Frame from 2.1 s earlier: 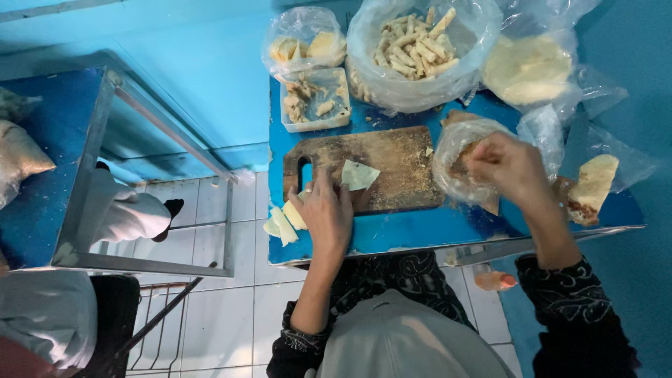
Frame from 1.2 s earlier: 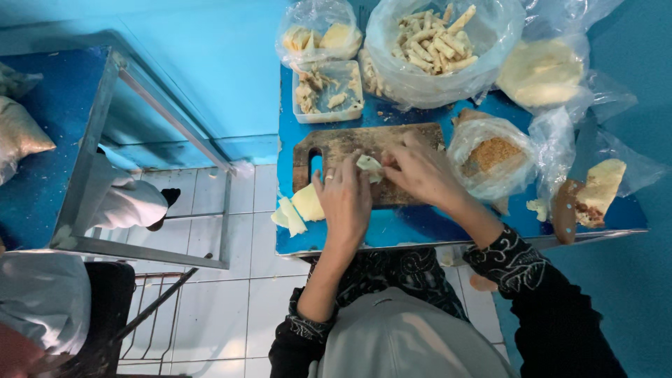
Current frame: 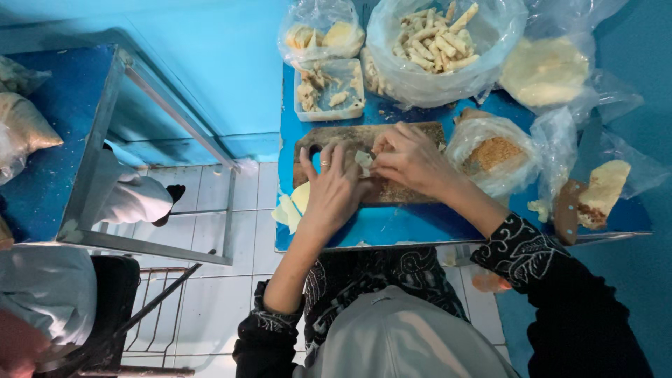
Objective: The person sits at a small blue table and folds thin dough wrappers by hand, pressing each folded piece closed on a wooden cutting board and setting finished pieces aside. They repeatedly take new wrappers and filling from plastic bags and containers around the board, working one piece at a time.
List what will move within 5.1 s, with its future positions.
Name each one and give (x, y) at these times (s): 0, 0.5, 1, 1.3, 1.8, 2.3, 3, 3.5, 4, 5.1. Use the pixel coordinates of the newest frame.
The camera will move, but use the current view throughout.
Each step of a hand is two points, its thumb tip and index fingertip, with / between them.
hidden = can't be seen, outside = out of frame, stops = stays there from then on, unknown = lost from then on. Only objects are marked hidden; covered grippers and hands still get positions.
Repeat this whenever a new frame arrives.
thin pale dough wrapper: (364, 163) (362, 159) (364, 156) (362, 153) (362, 153) (363, 150) (359, 147) (359, 144) (455, 21) hidden
stack of yellow dough wrappers: (301, 196) (301, 196) (301, 196) (301, 196) (301, 196) (301, 196) (301, 196) (301, 196) (314, 197) (393, 178)
left hand: (359, 181)/(355, 168) (353, 164)/(350, 157) (352, 167)/(352, 157) (357, 160)/(352, 157) (353, 163)/(355, 155) (352, 154)/(350, 151) (343, 152)/(337, 141) (308, 193)/(297, 179) (316, 198)/(304, 191) (336, 195)/(326, 182)
right hand: (376, 174)/(379, 163) (373, 165)/(377, 158) (375, 169)/(376, 159) (369, 163)/(372, 154) (367, 166)/(370, 157) (370, 154)/(376, 145) (366, 145)/(369, 138) (363, 146)/(367, 140) (449, 35)/(470, 1) (404, 181)/(403, 154)

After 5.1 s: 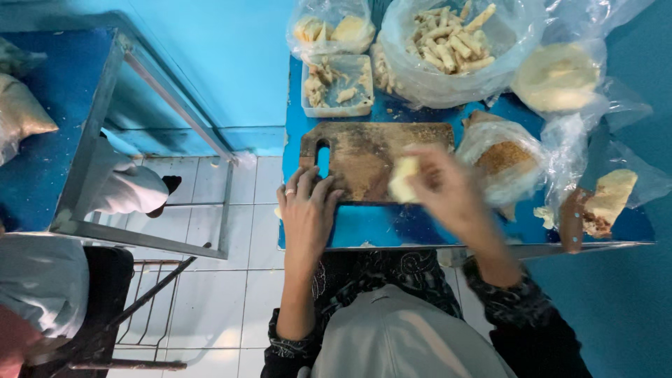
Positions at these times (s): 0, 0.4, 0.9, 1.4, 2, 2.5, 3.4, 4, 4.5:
stack of yellow dough wrappers: (404, 178) (384, 197) (350, 196) (296, 201) (263, 207) (320, 211) (286, 217) (297, 219) (331, 218)
thin pale dough wrapper: hidden hidden hidden (391, 186) (361, 160) (359, 157) (356, 164) (364, 153) (364, 153)
thin pale dough wrapper: (278, 212) (278, 212) (278, 212) (278, 212) (278, 212) (278, 212) (326, 195) (347, 187) (380, 190)
left hand: (339, 192)/(330, 178) (369, 203)/(351, 172) (351, 197)/(342, 179) (288, 204)/(281, 189) (261, 216)/(247, 199) (317, 215)/(316, 198) (276, 223)/(270, 206) (291, 219)/(284, 201) (350, 202)/(331, 176)
right hand: (410, 181)/(410, 153) (397, 198)/(392, 166) (385, 199)/(381, 194) (407, 176)/(398, 163) (385, 193)/(376, 157) (373, 160)/(359, 144) (357, 171)/(350, 137) (369, 185)/(363, 169) (402, 194)/(395, 177)

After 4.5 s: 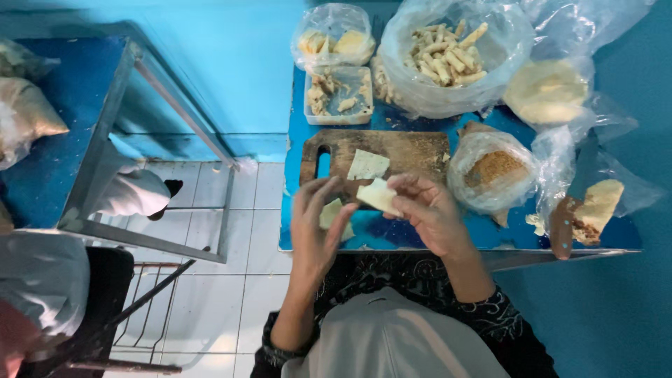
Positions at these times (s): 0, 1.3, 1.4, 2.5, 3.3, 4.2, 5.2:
thin pale dough wrapper: (379, 196) (372, 173) stops
left hand: (350, 208)/(332, 182) (366, 174)/(367, 157) (363, 170)/(365, 154) (365, 189)/(361, 180) (371, 193)/(367, 179) (372, 195)/(369, 169) (356, 192)/(361, 182)
right hand: (400, 200)/(394, 184) (375, 187)/(383, 153) (384, 179)/(390, 142) (391, 144)/(373, 116) (347, 101)/(346, 95) (398, 150)/(363, 133) (490, 169)/(483, 148)

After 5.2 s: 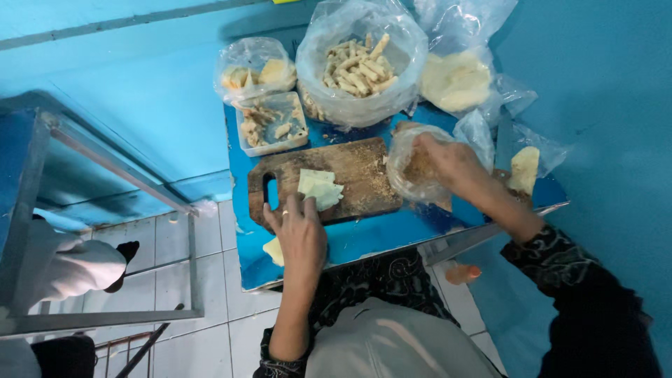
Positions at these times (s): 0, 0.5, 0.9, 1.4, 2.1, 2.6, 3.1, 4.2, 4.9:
left hand: (309, 214)/(311, 203) (298, 211)/(288, 209) (305, 208)/(292, 208) (310, 206)/(302, 204) (313, 205)/(312, 190) (315, 203)/(313, 192) (311, 212)/(309, 211) (312, 190)/(306, 186) (311, 189)/(311, 182)
right hand: (427, 163)/(415, 146) (412, 182)/(411, 160) (377, 173)/(389, 145) (345, 190)/(341, 170) (339, 191)/(337, 169) (334, 196)/(329, 179) (337, 211)/(331, 194) (326, 185)/(330, 177) (325, 184)/(325, 174)

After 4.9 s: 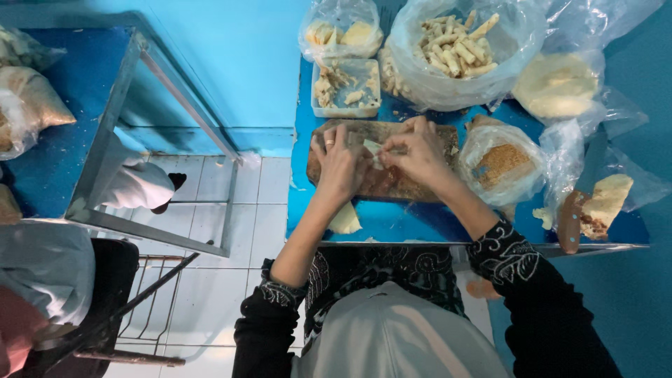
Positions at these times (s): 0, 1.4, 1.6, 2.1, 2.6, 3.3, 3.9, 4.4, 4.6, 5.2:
thin pale dough wrapper: (374, 151) (377, 146) (372, 146) (464, 34) hidden hidden hidden hidden hidden hidden
left hand: (367, 163)/(369, 155) (354, 168)/(362, 146) (358, 175)/(367, 154) (362, 179)/(366, 166) (350, 169)/(342, 165) (358, 163)/(353, 153) (369, 155)/(365, 148) (368, 153)/(367, 140) (370, 155)/(366, 142) (365, 161)/(363, 156)
right hand: (381, 161)/(383, 151) (379, 136)/(383, 128) (377, 153)/(380, 143) (458, 49)/(489, 12) (488, 161)/(489, 148) (457, 145)/(474, 129) (396, 149)/(402, 135) (388, 148)/(393, 141) (386, 149)/(389, 140) (388, 172)/(385, 155)

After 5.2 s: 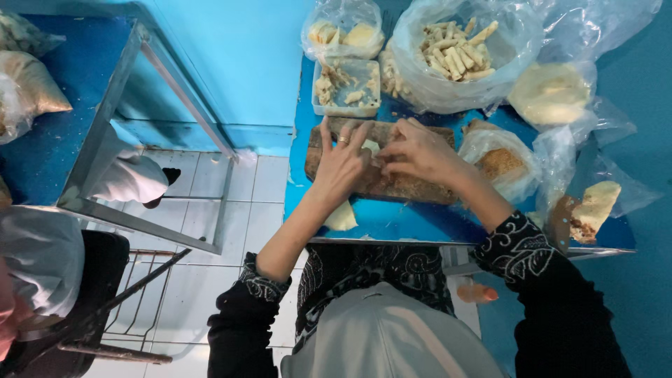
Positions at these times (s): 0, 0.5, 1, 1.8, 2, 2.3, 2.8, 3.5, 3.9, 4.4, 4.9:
stack of yellow dough wrappers: (340, 215) (340, 215) (340, 215) (340, 215) (340, 215) (340, 215) (340, 215) (345, 214) (345, 214) (364, 178) (390, 179)
thin pale dough wrapper: (371, 150) (369, 147) (371, 148) (367, 146) (365, 144) (367, 145) (366, 141) (369, 134) hidden hidden hidden
left hand: (363, 162)/(361, 157) (364, 154)/(360, 150) (360, 162)/(357, 159) (361, 156)/(362, 151) (362, 155)/(360, 147) (361, 146)/(359, 133) (324, 156)/(314, 132) (341, 216)/(325, 205) (344, 215)/(334, 193) (330, 195)/(312, 172) (366, 194)/(359, 172)
right hand: (385, 173)/(383, 156) (375, 156)/(377, 146) (381, 162)/(380, 154) (371, 154)/(374, 145) (370, 153)/(373, 142) (379, 153)/(381, 145) (367, 134)/(382, 127) (375, 137)/(369, 110) (445, 79)/(470, 34) (368, 175)/(361, 145) (398, 177)/(395, 140)

